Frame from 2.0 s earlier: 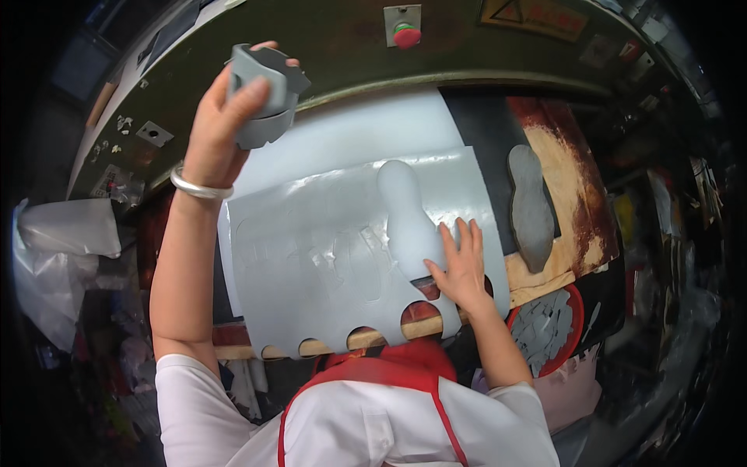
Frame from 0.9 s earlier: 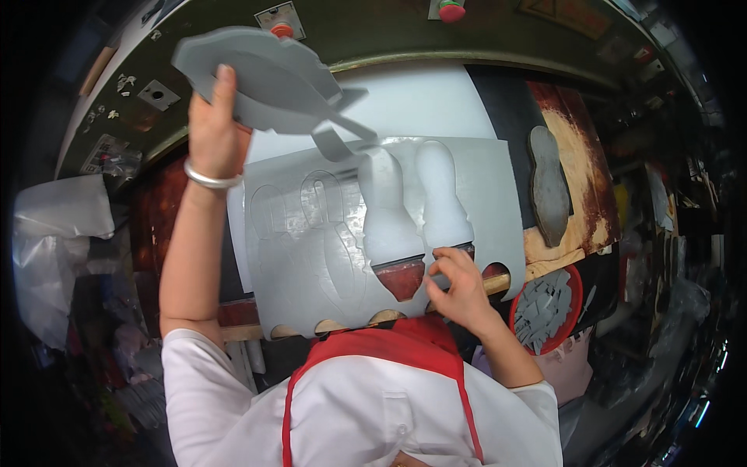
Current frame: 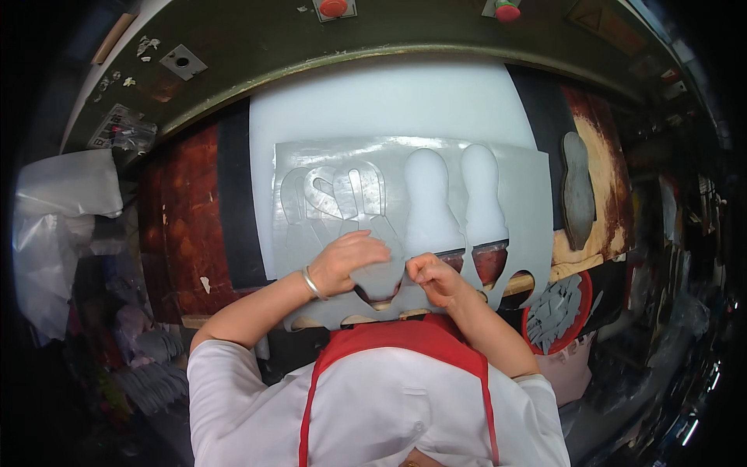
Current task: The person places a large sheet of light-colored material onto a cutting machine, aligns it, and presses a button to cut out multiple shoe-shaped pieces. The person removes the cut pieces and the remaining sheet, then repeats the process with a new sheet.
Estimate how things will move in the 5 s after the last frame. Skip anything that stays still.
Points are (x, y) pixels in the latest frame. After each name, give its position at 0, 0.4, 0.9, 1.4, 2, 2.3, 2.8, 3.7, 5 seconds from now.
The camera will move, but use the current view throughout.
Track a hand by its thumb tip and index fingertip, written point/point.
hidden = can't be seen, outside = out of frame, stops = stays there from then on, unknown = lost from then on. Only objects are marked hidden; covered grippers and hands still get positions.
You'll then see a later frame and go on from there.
stack of gray shoe-shaped cut pieces: (368, 248) (277, 66) (285, 127) (319, 244) (150, 180) (217, 233) (239, 224) (238, 228) hidden
large gray material sheet: (403, 228) (407, 211) (424, 228) (435, 222) (402, 215) (402, 210) (404, 221) (406, 214) (435, 212)
left hand: (364, 277)/(390, 261) (218, 29)/(219, 14) (237, 178)/(265, 152) (307, 277)/(330, 264) (120, 220)/(110, 200) (223, 262)/(228, 239) (201, 221)/(195, 229) (198, 228)/(187, 231) (301, 218)/(294, 195)
right hand: (414, 278)/(421, 285) (400, 295)/(402, 286) (365, 311)/(369, 301) (353, 304)/(364, 304) (447, 263)/(445, 258) (452, 257)/(450, 255) (447, 251)/(445, 249) (447, 255)/(445, 252) (531, 327)/(525, 328)

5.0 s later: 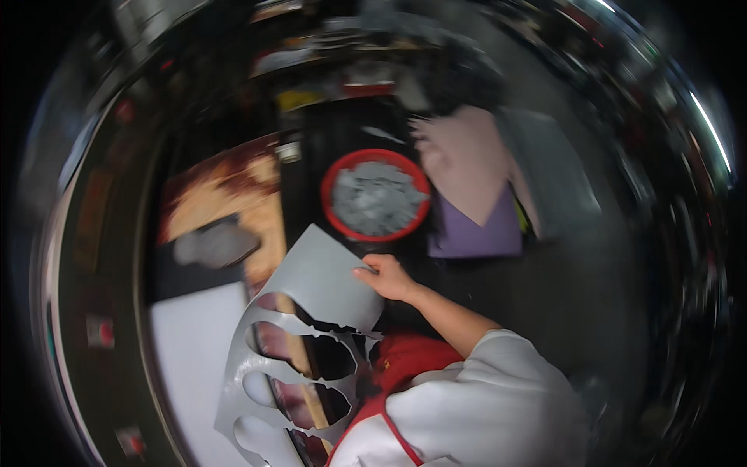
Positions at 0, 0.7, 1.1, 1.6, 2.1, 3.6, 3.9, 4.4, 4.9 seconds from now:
large gray material sheet: (292, 339) (579, 329) (596, 438) (564, 432) (564, 432) (564, 432) hidden hidden hidden
large gray material sheet: (549, 173) (549, 173) (549, 173) (549, 173) (549, 173) (577, 258) (567, 251) (573, 255) (267, 345)
left hand: outside (590, 317)/(589, 309) (640, 371)/(642, 367) (513, 307)/(506, 306) (529, 240)/(528, 238) (627, 300)/(622, 296) (623, 296)/(610, 307) (557, 380)/(549, 364) (390, 455)/(385, 448)
right hand: (356, 272)/(361, 274) (634, 421)/(625, 428) outside (497, 415)/(492, 415) (550, 381)/(548, 382) (630, 296)/(622, 285) (623, 281)/(616, 278) (659, 247)/(654, 226) outside

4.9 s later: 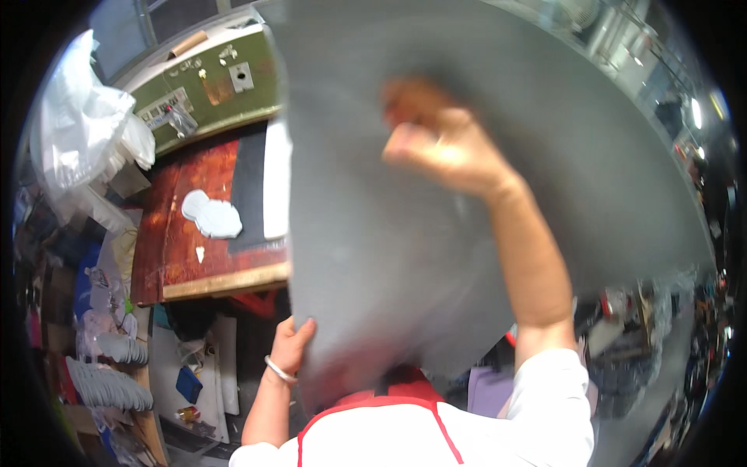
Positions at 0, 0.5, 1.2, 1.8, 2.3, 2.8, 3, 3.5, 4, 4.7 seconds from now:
large gray material sheet: (444, 210) (358, 209) (365, 187) (362, 179) (369, 174) stops
shoe-shaped cutting die: (510, 172) (510, 172) (500, 176) (406, 151) (307, 163) (311, 150) (311, 150) (311, 150) (311, 150) (351, 161)
wooden sliding table with white cutting board: (263, 204) (263, 204) (263, 204) (263, 204) (263, 204) (320, 137) (327, 141) (331, 134) (328, 148) (329, 178)
left hand: (312, 326)/(319, 323) (260, 286)/(258, 278) (333, 216)/(323, 192) (296, 218)/(278, 198) (300, 210)/(283, 193) (275, 181)/(272, 169) (284, 177)/(281, 176) (285, 174)/(283, 175) (278, 192)/(278, 191) (281, 215)/(278, 197)
right hand: (402, 155)/(402, 114) (470, 234)/(472, 234) (500, 216)/(513, 194) (425, 195)/(439, 168) (307, 201)/(317, 166) (436, 78)/(461, 73) (424, 76)/(457, 72) (348, 216)/(343, 211) (332, 153)/(345, 131) (353, 187)/(359, 149)

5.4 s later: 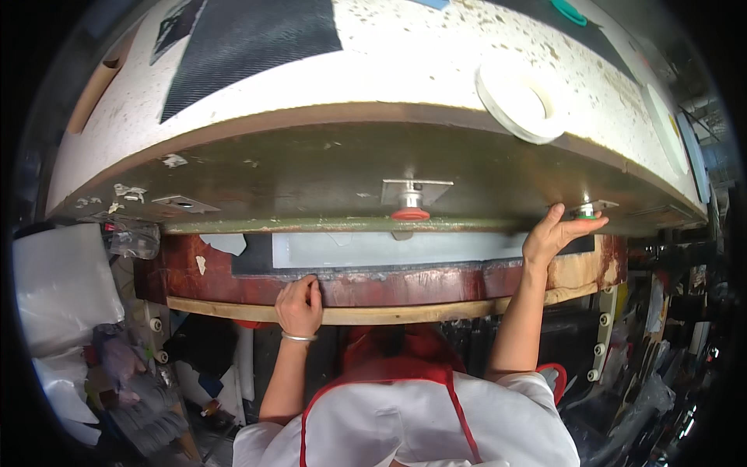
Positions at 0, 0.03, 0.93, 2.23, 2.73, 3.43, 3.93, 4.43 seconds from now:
shoe-shaped cutting die: (402, 235) (402, 235) (390, 262) (457, 235) (457, 235) (436, 294) (486, 302) (497, 256)
wooden sliding table with white cutting board: (385, 274) (387, 275) (401, 310) (404, 273) (417, 270) (408, 323) (404, 319) (406, 287)
left hand: (314, 288)/(311, 285) (313, 285)/(311, 283) (327, 368)/(325, 369) (312, 294)/(311, 295) (309, 281)/(307, 287) (324, 391)/(328, 383) (326, 395)/(334, 385) (316, 332)/(321, 322)
right hand: (558, 202)/(603, 221) (557, 204)/(603, 221) (387, 313)/(408, 273) (559, 196)/(605, 211) (466, 295)/(469, 288) (419, 338)/(453, 302) (468, 339)/(507, 311) (556, 211)/(604, 212)

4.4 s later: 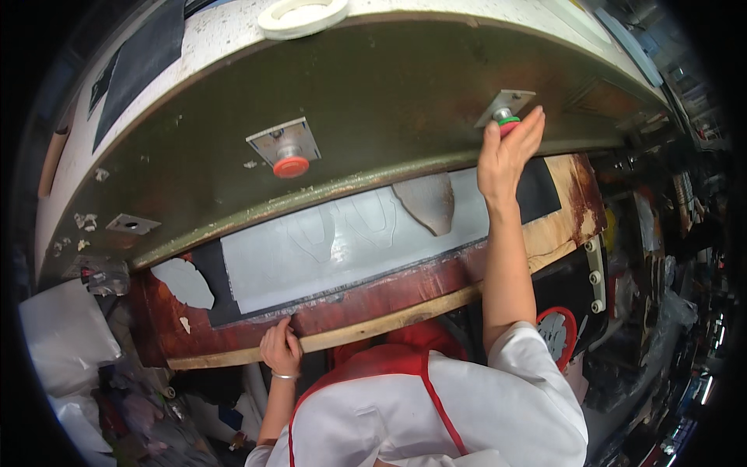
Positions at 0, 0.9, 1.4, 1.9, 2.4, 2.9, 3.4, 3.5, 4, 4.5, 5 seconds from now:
large gray material sheet: (356, 239) (356, 239) (356, 239) (379, 302) (364, 276) (344, 238) (354, 233) (351, 230) (373, 281) (420, 302) (465, 272)
shoe-shaped cutting die: (426, 202) (426, 202) (437, 247) (473, 258) (464, 221) (456, 198) (449, 180) (449, 180) (449, 180) (500, 276) (535, 274)
wooden sliding table with white cutting board: (362, 266) (370, 254) (388, 304) (388, 304) (387, 290) (374, 246) (370, 242) (370, 241) (372, 286) (530, 272) (530, 272)
left hand: (287, 331)/(288, 319) (277, 315)/(280, 307) (333, 344)/(329, 322) (342, 383)/(341, 363) (323, 355)/(316, 336) (292, 294)/(288, 291) (286, 279)/(275, 273) (286, 280)/(273, 273) (318, 377)/(326, 386) (405, 346)/(405, 339) (463, 311)/(481, 291)
right hand: (477, 137)/(534, 121) (437, 283)/(437, 279) (434, 295)/(452, 255) (468, 303)/(497, 258) (462, 260)/(501, 222) (471, 125)/(535, 116) (479, 196)/(483, 213) (480, 197)/(484, 216) (503, 285)/(527, 263) (508, 314)/(519, 275) (500, 305)/(528, 284)

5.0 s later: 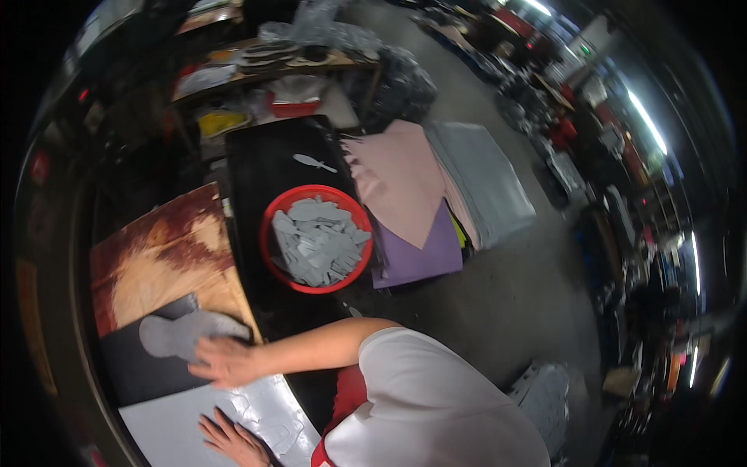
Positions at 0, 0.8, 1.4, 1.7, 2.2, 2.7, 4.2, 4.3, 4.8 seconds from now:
large gray material sheet: (204, 426) (240, 422) outside outside (216, 450) outside outside stops
stack of gray shoe-shaped cut pieces: hidden (232, 415) outside (266, 461) (255, 445) hidden hidden outside outside
left hand: (236, 429)/(213, 416) (238, 420)/(207, 409) outside (291, 452)/(274, 434) (267, 453)/(246, 438) unknown
right hand: (223, 389)/(190, 371) (215, 410)/(193, 384) (298, 404)/(269, 395) (293, 417)/(284, 405) (268, 427)/(263, 433) (273, 428)/(272, 429) (320, 449)/(304, 445) (333, 459)/(313, 452) outside

